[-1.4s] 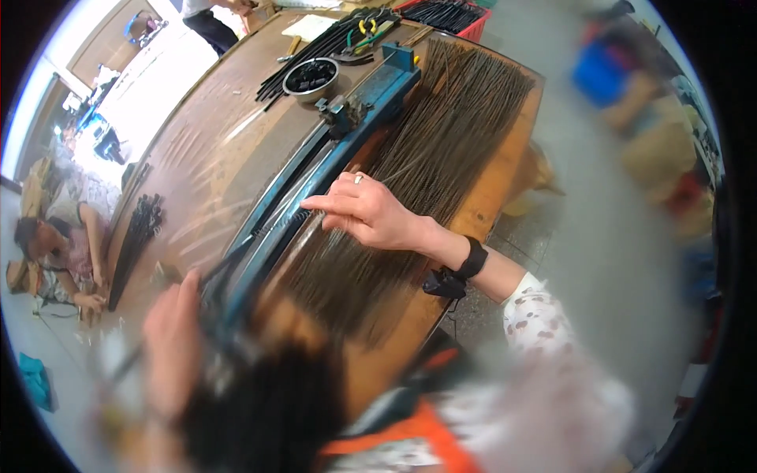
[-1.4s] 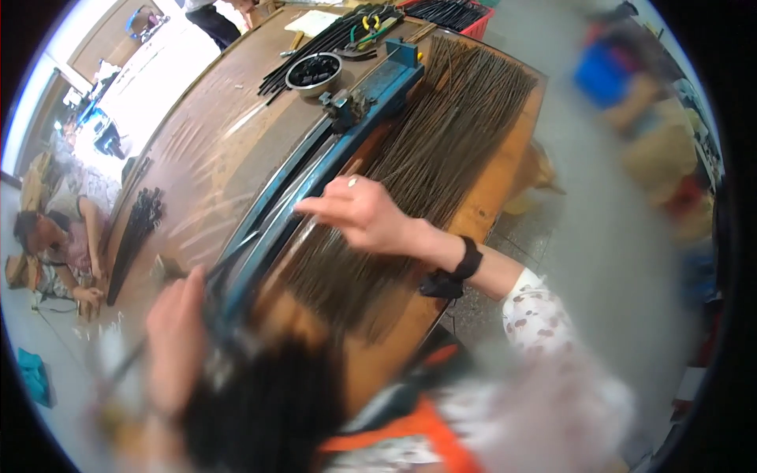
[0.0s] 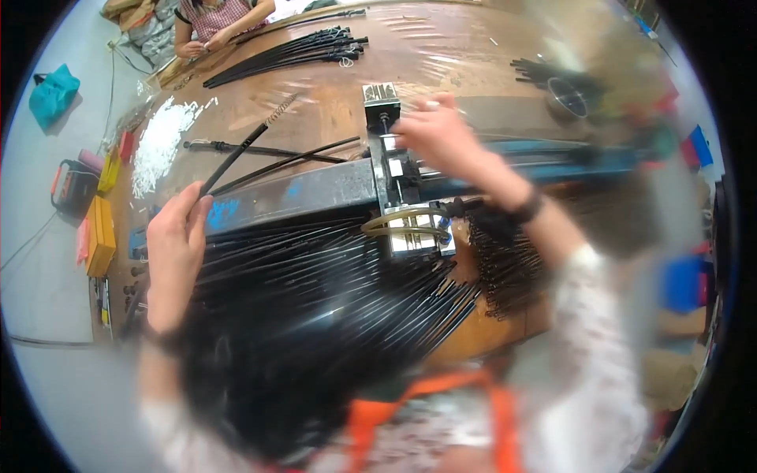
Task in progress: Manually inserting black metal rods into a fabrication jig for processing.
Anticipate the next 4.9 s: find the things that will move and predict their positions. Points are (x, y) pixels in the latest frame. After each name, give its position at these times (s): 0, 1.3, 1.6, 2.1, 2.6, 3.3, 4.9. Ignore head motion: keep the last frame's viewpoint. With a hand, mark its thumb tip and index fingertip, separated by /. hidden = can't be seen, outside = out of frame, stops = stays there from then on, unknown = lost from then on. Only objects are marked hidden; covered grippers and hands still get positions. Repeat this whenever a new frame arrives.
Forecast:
black metal umbrella rod: (184, 213) (272, 183) (284, 187) (280, 159) (269, 192) hidden hidden
black metal umbrella rod: hidden hidden hidden hidden hidden (323, 386) (458, 202)
long thin coil spring: (337, 73) (444, 153) (472, 155) hidden hidden hidden hidden
left hand: (204, 201)/(198, 187) (352, 166)/(340, 170) (353, 168)/(343, 171) (309, 153)/(314, 147) (396, 336)/(387, 331) (407, 330)/(409, 312) (479, 211)/(494, 201)
right hand: (401, 141)/(401, 142) (498, 214)/(496, 200) (480, 221)/(475, 199) (496, 277)/(499, 261) (503, 304)/(495, 296) (518, 284)/(510, 273) (543, 239)/(552, 212)

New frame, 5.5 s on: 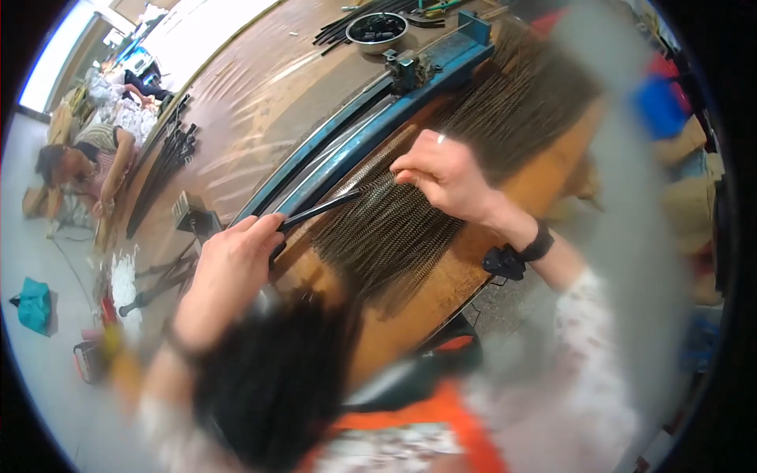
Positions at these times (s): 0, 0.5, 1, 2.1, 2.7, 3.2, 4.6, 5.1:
black metal umbrella rod: (225, 251) (236, 252) (255, 213) (274, 171) (272, 196) (253, 214) (113, 314) (150, 350)
long thin coil spring: (435, 173) (445, 179) (459, 150) (458, 103) (454, 98) (398, 114) (193, 71) (141, 172)
left hand: (274, 236)/(279, 220) (274, 242)/(279, 229) (286, 209)/(297, 195) (302, 163)/(315, 141) (306, 176)/(317, 167) (292, 195)/(301, 188) (115, 304)/(106, 287) (152, 347)/(143, 335)
right hand: (397, 176)/(398, 167) (366, 197)/(368, 192) (375, 169)/(369, 145) (408, 118)/(404, 78) (449, 87)/(459, 85) (398, 120)/(397, 103) (236, 210)/(234, 207) (218, 245)/(219, 238)

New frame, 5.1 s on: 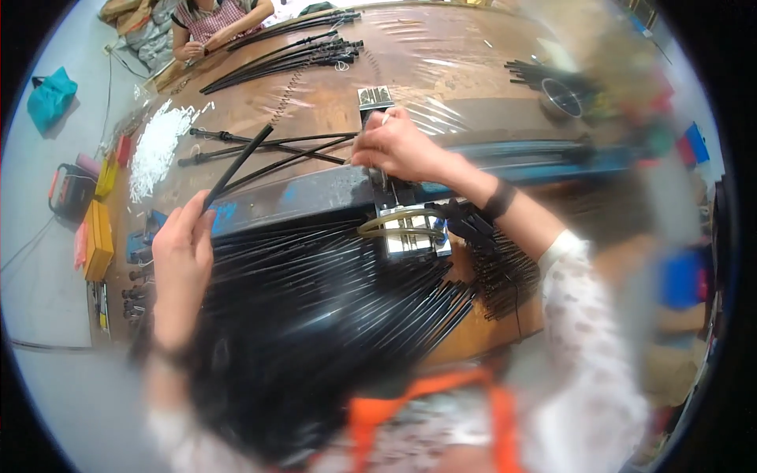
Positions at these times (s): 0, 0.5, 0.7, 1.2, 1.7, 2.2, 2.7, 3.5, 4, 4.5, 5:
black metal umbrella rod: (199, 215) (192, 216) (232, 203) (250, 194) (254, 190) (297, 185) (264, 152) (272, 173) hidden hidden hidden
black metal umbrella rod: hidden hidden hidden hidden hidden hidden hidden (271, 278) (384, 290) (405, 241) (446, 180)
long thin coil spring: (337, 38) (341, 86) (438, 144) hidden hidden hidden hidden hidden hidden hidden hidden
long thin coil spring: hidden hidden hidden hidden hidden hidden hidden hidden (566, 250) (569, 233) (589, 206)
left hand: (205, 213)/(204, 192) (212, 205)/(209, 186) (257, 203)/(258, 184) (358, 171)/(353, 170) (349, 171)/(339, 173) (338, 169)/(332, 172) (295, 158)/(298, 146) (335, 274)/(325, 269) (429, 291)/(438, 270) (442, 246)/(460, 240) (475, 200)/(490, 186)
right hand: (360, 162)/(361, 156) (404, 148)/(404, 151) (515, 136)/(514, 139) (546, 149)/(548, 146) (513, 187)/(506, 169) (456, 223)/(452, 205) (472, 231)/(485, 202) (487, 228)/(495, 225) (491, 276)/(486, 258) (516, 238)/(528, 210) (550, 199)/(564, 172)

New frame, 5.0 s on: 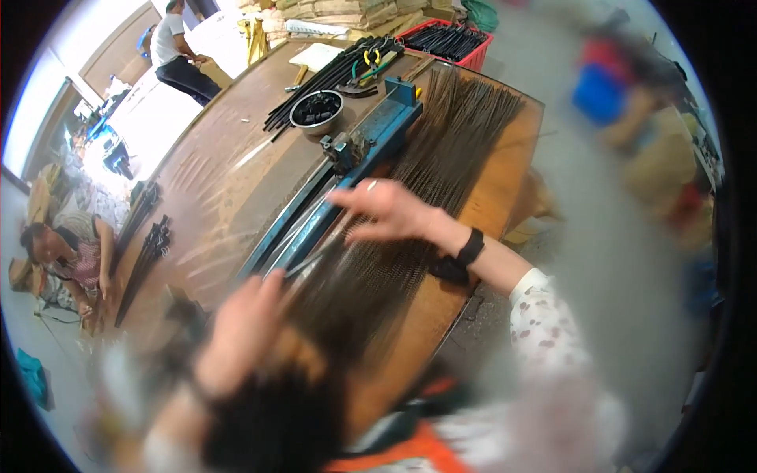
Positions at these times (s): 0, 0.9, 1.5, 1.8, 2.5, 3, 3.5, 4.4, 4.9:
black metal umbrella rod: (237, 317) (183, 343) (115, 382) (123, 422) (154, 427) (167, 404) (180, 387) (176, 381) (164, 388)
long thin coil spring: (396, 189) (341, 233) (200, 245) (139, 240) (235, 288) hidden hidden hidden hidden
left hand: (275, 304)/(277, 283) (207, 331)/(213, 305) (121, 375)/(113, 366) (127, 416)/(118, 408) (164, 410)/(161, 403) (202, 346)/(203, 352) (206, 347)/(204, 347) (206, 341)/(203, 343) (174, 378)/(173, 377)
right hand: (352, 226)/(337, 194) (316, 258)/(295, 249) (282, 255)/(274, 248) (190, 333)/(186, 328) (277, 228)/(273, 234) (323, 183)/(321, 182) (309, 225)/(287, 218) (318, 325)/(300, 303) (305, 309)/(303, 301)

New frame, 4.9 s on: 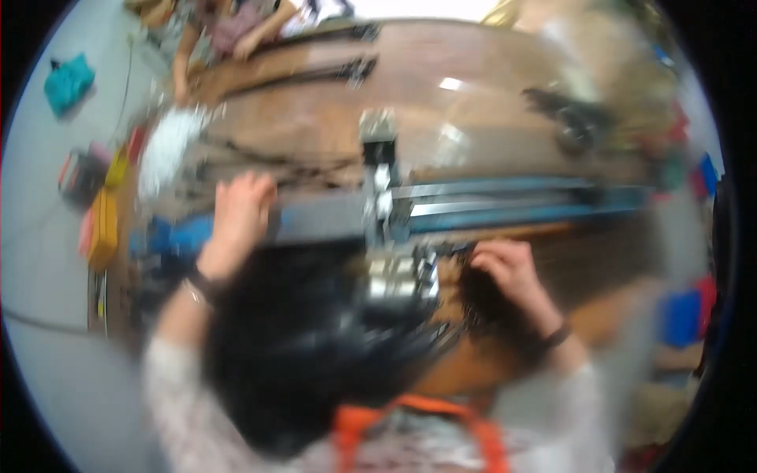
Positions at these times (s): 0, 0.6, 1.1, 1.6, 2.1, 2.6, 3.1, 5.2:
black metal umbrella rod: hidden (260, 292) (339, 327) (368, 324) (365, 315) (387, 236) (355, 228) (229, 202)
long thin coil spring: hidden (529, 286) (542, 293) (557, 309) (551, 299) (575, 271) (559, 282) hidden
left hand: (268, 194)/(268, 192) (306, 295)/(300, 289) (400, 323)/(405, 306) (419, 321)/(412, 326) (421, 320)/(422, 314) (393, 246)/(449, 227) (372, 237)/(416, 217) (349, 194)/(339, 194)
right hand: (476, 259)/(478, 251) (452, 294)/(458, 289) (438, 322)/(435, 306) (449, 321)/(448, 293) (442, 323)/(446, 294) (497, 255)/(520, 209) (487, 252)/(493, 228) (561, 195)/(560, 190)

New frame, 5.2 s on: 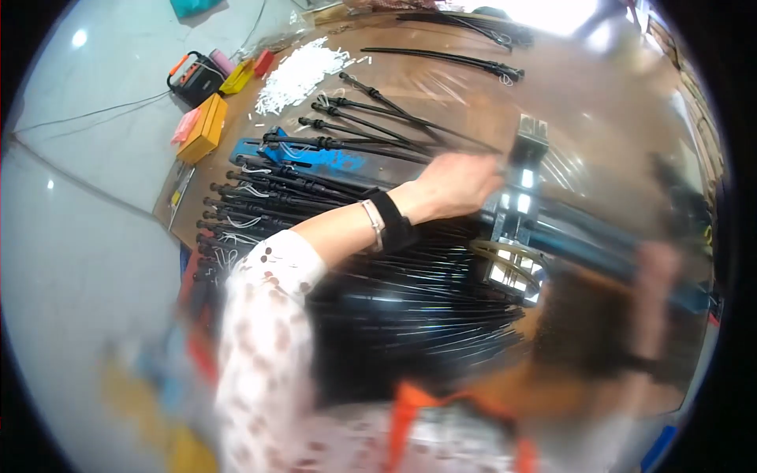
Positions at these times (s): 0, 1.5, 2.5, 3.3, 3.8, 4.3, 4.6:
black metal umbrella rod: (384, 151) (435, 167) (439, 177) (405, 151) hidden hidden hidden
black metal umbrella rod: hidden hidden hidden (384, 250) (427, 286) (405, 281) (380, 277)
long thin coil spring: hidden hidden hidden (609, 315) (606, 347) (612, 339) (605, 325)
left hand: (499, 185)/(486, 181) (482, 181)/(480, 176) (481, 183)/(474, 179) (430, 255)/(426, 252) (451, 303)/(472, 297) (499, 324)/(515, 314) (496, 314)/(511, 304)
right hand: (646, 250)/(646, 246) (543, 303)/(562, 272) (553, 271)/(554, 257) (560, 285)/(561, 282) (530, 322)/(536, 313) (565, 333)/(563, 314) (561, 324)/(553, 303)

